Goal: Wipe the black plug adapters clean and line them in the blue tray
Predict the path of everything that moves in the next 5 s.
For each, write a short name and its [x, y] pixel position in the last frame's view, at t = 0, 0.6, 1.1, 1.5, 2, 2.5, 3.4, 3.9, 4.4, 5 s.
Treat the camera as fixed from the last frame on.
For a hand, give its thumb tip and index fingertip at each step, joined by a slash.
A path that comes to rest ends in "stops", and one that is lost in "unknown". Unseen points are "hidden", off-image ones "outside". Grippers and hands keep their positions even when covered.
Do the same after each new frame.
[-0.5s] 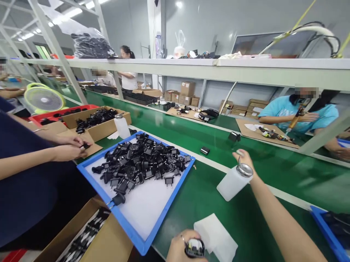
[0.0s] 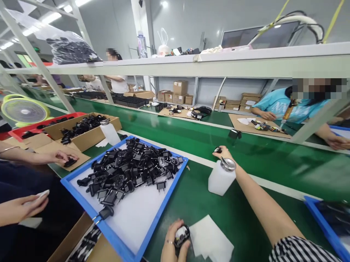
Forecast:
black plug adapter body: [169, 226] [199, 251] outside [112, 234] [130, 251] [135, 251] [145, 259] [157, 253] [165, 247] [171, 256]
white wiping cloth: [211, 239] [211, 239] [211, 239] outside hidden hidden hidden outside outside outside

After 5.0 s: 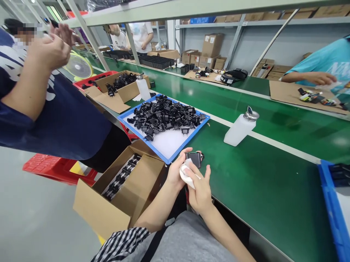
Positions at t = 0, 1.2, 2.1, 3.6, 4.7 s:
black plug adapter body: [192, 159] [183, 158] [173, 170] [206, 173] [216, 180]
white wiping cloth: [187, 173] [221, 176] [220, 157] [225, 156] [225, 156]
black two-pin plug cap: hidden hidden hidden [220, 163] [229, 177]
left hand: [186, 152]/[191, 149] [193, 159]/[185, 153] [172, 158]/[177, 160] [209, 179]/[206, 164] [223, 189]/[219, 171]
right hand: [190, 181]/[183, 170] [225, 172]/[220, 164] [217, 144]/[227, 134] [216, 164]/[213, 157] [220, 171]/[221, 172]

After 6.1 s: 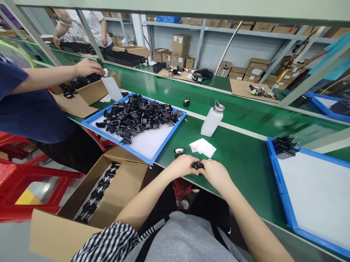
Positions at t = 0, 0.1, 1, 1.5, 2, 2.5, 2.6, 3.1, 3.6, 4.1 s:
black plug adapter body: [197, 167] [200, 167] [205, 169] [199, 168] stops
black two-pin plug cap: hidden hidden hidden hidden [139, 129] [164, 135] [171, 139] [179, 146] [179, 149] [178, 149]
left hand: [198, 175]/[200, 165] [197, 172]/[198, 168] [197, 169]/[199, 171] [174, 157]/[174, 150] [140, 130]/[139, 129] [160, 127]/[157, 133] [170, 131]/[167, 137] [179, 143]/[182, 142] [179, 155]/[178, 148] [178, 155]/[177, 149]
right hand: [199, 169]/[202, 168] [200, 172]/[201, 169] [200, 173]/[202, 170] [199, 168]/[198, 162] [211, 166]/[211, 157] [199, 150]/[196, 145] [188, 145]/[185, 139] [183, 148]/[180, 146] [183, 152]/[179, 146] [182, 153]/[177, 147]

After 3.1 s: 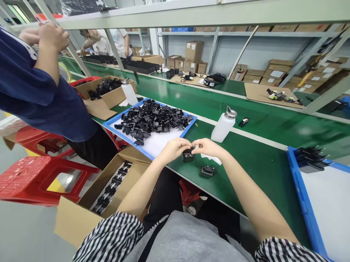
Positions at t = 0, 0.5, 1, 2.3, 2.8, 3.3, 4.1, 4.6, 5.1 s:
black plug adapter body: [188, 157] [186, 156] [186, 155] [187, 155] [187, 154] [199, 159] [256, 179] [317, 174] [314, 171]
black plug adapter body: [207, 172] [207, 172] [207, 172] [207, 172] [207, 172] [207, 172] [267, 188] [323, 181] [317, 178]
black plug adapter body: [244, 122] [244, 122] [244, 122] [244, 122] [246, 143] [247, 157] [245, 163] stops
black two-pin plug cap: [208, 170] [208, 170] [208, 170] [208, 170] [208, 170] [208, 170] [276, 184] hidden hidden
black two-pin plug cap: [189, 150] [188, 153] [187, 153] [187, 153] [187, 153] [200, 157] [264, 173] hidden hidden
left hand: [188, 147]/[192, 146] [187, 159]/[187, 152] [187, 159]/[186, 153] [193, 157]/[192, 150] [195, 153]/[194, 156] [207, 178]/[199, 147] [270, 202]/[250, 160] [199, 157]/[199, 157] [209, 163]/[208, 163]
right hand: [192, 152]/[189, 150] [192, 156]/[188, 149] [191, 157]/[186, 151] [264, 127]/[266, 128] [275, 132]/[281, 125] [240, 169]/[239, 155] [257, 193]/[253, 176] [313, 184]/[314, 174] [336, 189]/[336, 173]

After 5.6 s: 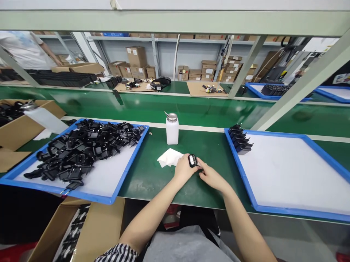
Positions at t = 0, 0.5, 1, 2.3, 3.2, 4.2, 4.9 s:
black plug adapter body: [192, 161] [165, 177] [165, 179] [168, 176] stops
white wiping cloth: [170, 158] [170, 158] [165, 167] [182, 163] stops
black two-pin plug cap: hidden hidden hidden hidden [123, 160] [174, 167] [171, 175]
left hand: [198, 167]/[192, 156] [172, 184]/[166, 169] [172, 184]/[166, 170] [104, 168]/[94, 162] [124, 165]/[124, 157] [169, 181]/[165, 173] [168, 181]/[169, 170]
right hand: [201, 173]/[194, 157] [177, 156]/[178, 156] [169, 170]/[163, 160] [200, 161]/[204, 152] [195, 164]/[194, 159] [173, 168]/[176, 165] [170, 180]/[169, 168]

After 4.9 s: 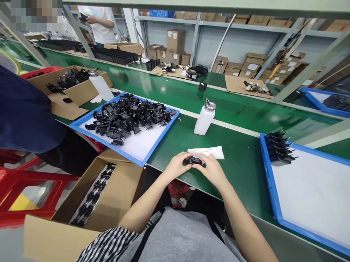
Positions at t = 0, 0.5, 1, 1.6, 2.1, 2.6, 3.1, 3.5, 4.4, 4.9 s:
black plug adapter body: [191, 162] [196, 161] [196, 162] [198, 161] [197, 159] [326, 173] [296, 173] [287, 166] stops
white wiping cloth: [208, 153] [208, 153] [208, 153] [208, 153] [208, 153] [208, 153] [208, 153] [208, 153] [207, 157] [209, 160]
black two-pin plug cap: [196, 160] [196, 159] [196, 160] [198, 159] [199, 158] [316, 167] [304, 171] [293, 164] stops
left hand: [192, 164]/[194, 156] [192, 165]/[192, 160] [192, 164]/[193, 160] [190, 164]/[191, 162] [192, 160]/[195, 162] [188, 163]/[187, 161] [188, 164]/[190, 163] [188, 163]/[190, 162] [212, 150]/[211, 151] [213, 154]/[211, 156]
right hand: [194, 164]/[194, 154] [197, 164]/[193, 158] [196, 165]/[198, 162] [196, 166]/[197, 163] [193, 165]/[197, 162] [306, 173]/[306, 164] [290, 175]/[287, 169] [286, 166]/[296, 158] [221, 152]/[221, 149] [217, 149]/[217, 148]

